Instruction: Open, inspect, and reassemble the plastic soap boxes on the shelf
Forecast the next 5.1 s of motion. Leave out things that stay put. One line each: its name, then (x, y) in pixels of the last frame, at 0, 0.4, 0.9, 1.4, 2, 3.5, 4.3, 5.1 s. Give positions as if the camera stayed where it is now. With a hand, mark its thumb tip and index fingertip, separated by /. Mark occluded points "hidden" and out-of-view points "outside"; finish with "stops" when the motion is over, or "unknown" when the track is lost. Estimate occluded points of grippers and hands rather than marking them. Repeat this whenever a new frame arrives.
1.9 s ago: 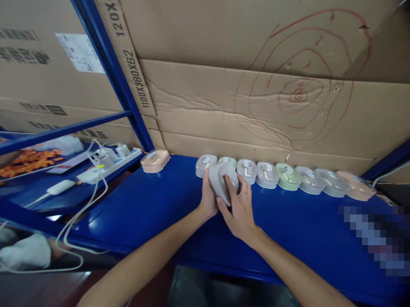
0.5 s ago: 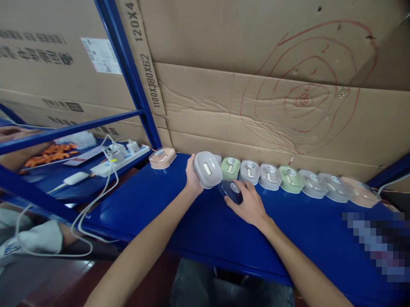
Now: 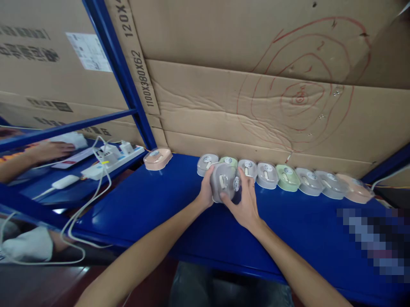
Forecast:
grey soap box: (223, 182) (227, 186) (226, 186) (225, 184) (217, 160) hidden (190, 162) (190, 162)
clear lid with round sticker: (231, 183) (231, 186) (229, 185) (225, 182) (219, 159) hidden (191, 159) (191, 159)
left hand: (214, 163)/(224, 166) (221, 168)/(231, 169) (226, 172)/(232, 170) (217, 165)/(227, 167) (209, 159)/(206, 154) unknown
right hand: (222, 193)/(239, 167) (221, 194)/(239, 167) (225, 192)/(237, 168) (230, 183)/(230, 184) (238, 178)/(236, 180) (235, 181)/(230, 188) stops

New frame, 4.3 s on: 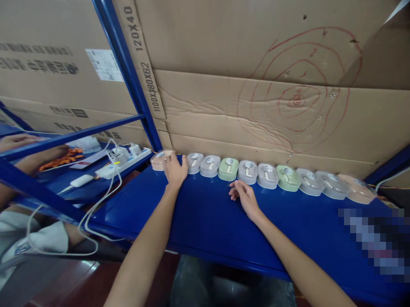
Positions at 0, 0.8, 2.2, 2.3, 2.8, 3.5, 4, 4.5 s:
peach soap box with clear lid: (161, 159) (165, 164) (228, 180) (227, 180) (232, 183) stops
left hand: (184, 157)/(176, 152) (175, 168)/(157, 162) (224, 165)/(235, 170) (224, 165)/(235, 171) (229, 174)/(235, 178) (226, 169)/(235, 172) (227, 169)/(234, 170) (231, 174)/(233, 171)
right hand: (236, 180)/(230, 187) (236, 180)/(230, 188) (239, 180)/(239, 171) (237, 181)/(240, 169) (226, 191)/(239, 167) (236, 182)/(240, 166) (233, 184)/(241, 166) (226, 190)/(239, 166)

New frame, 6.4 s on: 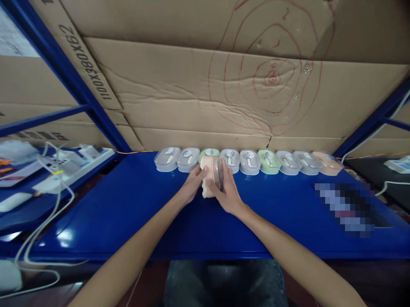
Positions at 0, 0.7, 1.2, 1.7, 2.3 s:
peach soap box with clear lid: (212, 176) (206, 173) (211, 175) (209, 166) (126, 140)
left hand: (206, 164)/(214, 162) (215, 169)/(216, 163) (209, 164)/(213, 164) (209, 165)/(203, 156) (121, 134)/(114, 139)
right hand: (206, 182)/(223, 156) (208, 182)/(219, 157) (213, 173)/(219, 169) (216, 170)/(224, 168) (214, 171)/(215, 176)

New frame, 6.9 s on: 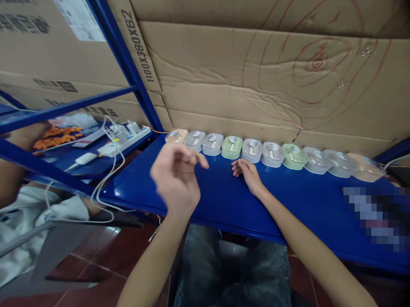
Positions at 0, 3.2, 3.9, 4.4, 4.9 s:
peach soap box: (366, 168) (368, 149) (247, 170) (248, 173) (243, 173)
clear lid with round sticker: (367, 165) (376, 147) (248, 168) (269, 158) (274, 176)
right hand: (238, 158)/(234, 166) (371, 152)/(388, 145) (247, 186)/(246, 160) (263, 168)/(260, 154) (277, 187)/(271, 168)

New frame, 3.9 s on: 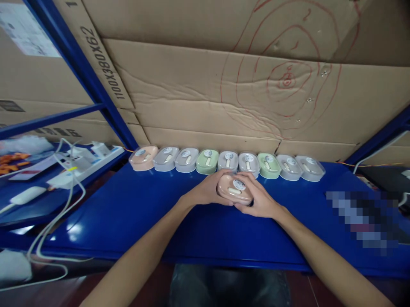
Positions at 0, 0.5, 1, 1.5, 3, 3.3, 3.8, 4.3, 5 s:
peach soap box: (234, 189) (236, 193) (231, 193) (239, 189) (248, 167) (240, 178) (236, 183) (236, 179) (226, 168)
clear lid with round sticker: (236, 187) (256, 175) (264, 189) (277, 191) (277, 191) (277, 191) (277, 191) (277, 191) (258, 187)
left hand: (233, 208)/(235, 171) (232, 210)/(233, 169) (225, 212)/(225, 188) (235, 208)/(236, 177) (236, 197)/(232, 163) (236, 190)/(233, 168) (231, 180)/(233, 170) (228, 181)/(230, 167) (221, 168)/(221, 157)
right hand: (237, 206)/(233, 178) (251, 185)/(246, 169) (268, 200)/(259, 181) (239, 207)/(237, 175) (257, 169)/(247, 166) (241, 187)/(241, 171) (234, 200)/(234, 175) (244, 180)/(242, 174) (248, 184)/(250, 178)

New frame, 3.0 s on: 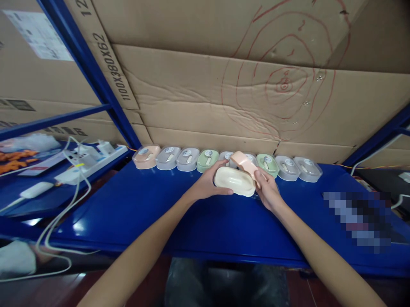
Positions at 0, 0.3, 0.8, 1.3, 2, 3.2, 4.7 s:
peach soap box: (245, 165) (238, 176) (233, 181) (233, 177) (224, 166) (225, 171) (234, 181)
clear lid with round sticker: (273, 188) (273, 188) (273, 188) (273, 188) (254, 186) (251, 179) (235, 182)
left hand: (233, 195)/(230, 162) (234, 187)/(231, 167) (229, 178)/(231, 169) (226, 179)/(229, 166) (220, 167)/(220, 157) (214, 157)/(224, 162) (231, 180)/(231, 169)
right hand: (254, 168)/(245, 166) (238, 185)/(239, 170) (232, 198)/(231, 173) (242, 178)/(240, 172) (245, 183)/(247, 177) (243, 190)/(246, 164) (244, 177)/(242, 176)

